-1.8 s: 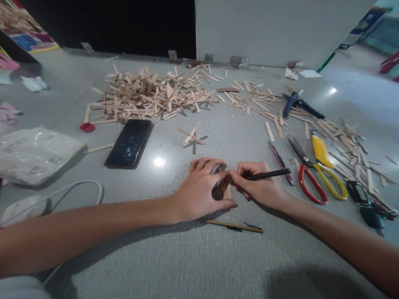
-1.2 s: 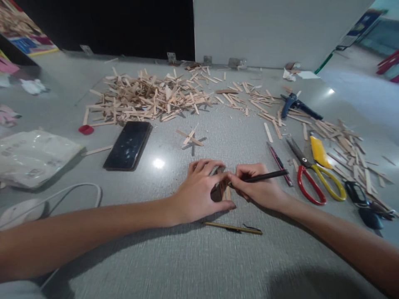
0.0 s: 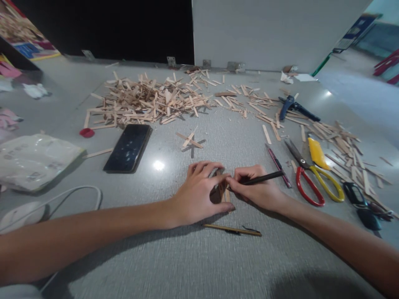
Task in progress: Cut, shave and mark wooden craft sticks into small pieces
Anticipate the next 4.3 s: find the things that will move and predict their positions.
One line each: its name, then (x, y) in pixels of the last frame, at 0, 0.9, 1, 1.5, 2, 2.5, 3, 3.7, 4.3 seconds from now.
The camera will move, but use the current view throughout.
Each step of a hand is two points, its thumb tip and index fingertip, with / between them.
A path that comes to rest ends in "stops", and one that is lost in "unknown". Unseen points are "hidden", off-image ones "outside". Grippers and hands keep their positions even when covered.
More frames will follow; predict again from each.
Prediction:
black pen: (256, 179) (259, 178) (259, 178) (258, 178) (257, 178) (257, 178) (256, 180) (265, 171) (269, 166)
wooden craft stick: (228, 196) (228, 196) (228, 196) (228, 196) (228, 196) (228, 196) (228, 196) (228, 191) (233, 185)
wooden craft stick: (223, 196) (223, 196) (223, 196) (223, 196) (223, 196) (223, 196) (223, 196) (223, 192) (226, 184)
left hand: (234, 211)/(230, 181) (234, 210)/(229, 179) (234, 211)/(230, 179) (234, 211)/(230, 181) (234, 211)/(229, 180) (234, 211)/(230, 180) (234, 211)/(229, 180) (232, 210)/(225, 181) (221, 193)/(221, 189)
right hand: (223, 179)/(241, 193) (226, 175)/(238, 189) (225, 176)/(239, 189) (226, 176)/(241, 191) (226, 177)/(242, 191) (223, 179)/(242, 193) (223, 178)/(240, 192) (227, 171)/(243, 186) (237, 161)/(248, 175)

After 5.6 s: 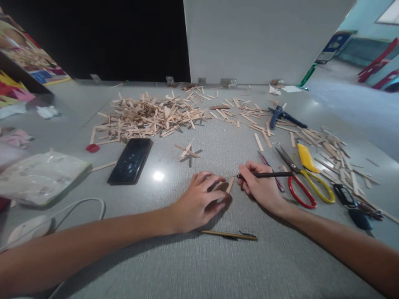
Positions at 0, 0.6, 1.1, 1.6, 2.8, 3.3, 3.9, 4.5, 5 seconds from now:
black pen: (265, 175) (255, 184) (250, 186) stops
wooden craft stick: (229, 187) (222, 201) stops
left hand: (224, 201)/(228, 201) (227, 211)/(219, 188) (234, 223)/(221, 183) (233, 225)/(224, 185) (232, 224)/(223, 187) (232, 223)/(221, 189) (232, 224)/(221, 185) (232, 225)/(221, 189) (233, 224)/(223, 189)
right hand: (232, 165)/(241, 182) (220, 185)/(233, 192) (215, 185)/(231, 196) (217, 185)/(232, 196) stops

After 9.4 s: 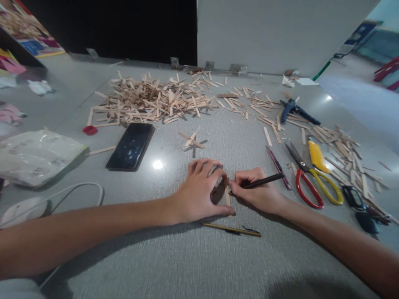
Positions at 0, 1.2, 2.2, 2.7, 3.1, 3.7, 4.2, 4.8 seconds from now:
black pen: (257, 183) (268, 174) (240, 148) (236, 154) stops
slim gold craft knife: (232, 229) (232, 229) (232, 229) (232, 229) (232, 229) (232, 229) (255, 199) (284, 158)
wooden craft stick: (228, 198) (228, 198) (232, 184) (233, 187) (233, 187) (233, 187) (227, 186) (232, 188)
wooden craft stick: (218, 182) (219, 184) (214, 183) hidden hidden hidden (210, 179) (210, 178)
left hand: (234, 218)/(226, 182) (223, 195)/(228, 181) (216, 184)/(220, 186) (214, 182)/(219, 186) (212, 182)/(218, 186) (210, 182)/(219, 183) (203, 174)/(212, 155) (206, 179)/(222, 168)
right hand: (226, 184)/(244, 195) (231, 170)/(246, 186) (242, 164)/(247, 142) (282, 140)/(270, 137) unknown

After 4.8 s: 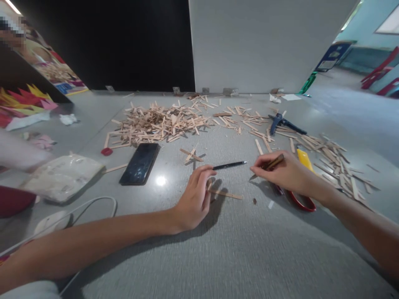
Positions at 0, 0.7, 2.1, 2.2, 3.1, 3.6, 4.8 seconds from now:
slim gold craft knife: (268, 166) (260, 183) (298, 146) (301, 144) (260, 196) (263, 165) (266, 168)
wooden craft stick: (228, 195) (229, 201) (221, 190) (221, 191) (214, 185) stops
wooden craft stick: hidden hidden hidden hidden (241, 198) (243, 210) (236, 209)
left hand: (205, 189)/(218, 177) (227, 229)/(229, 204) (221, 221)/(227, 200) (221, 221)/(226, 201) (223, 220)/(225, 195) (226, 239)/(240, 230) (233, 248)/(234, 223)
right hand: (247, 167)/(259, 177) (229, 183)/(237, 189) unknown

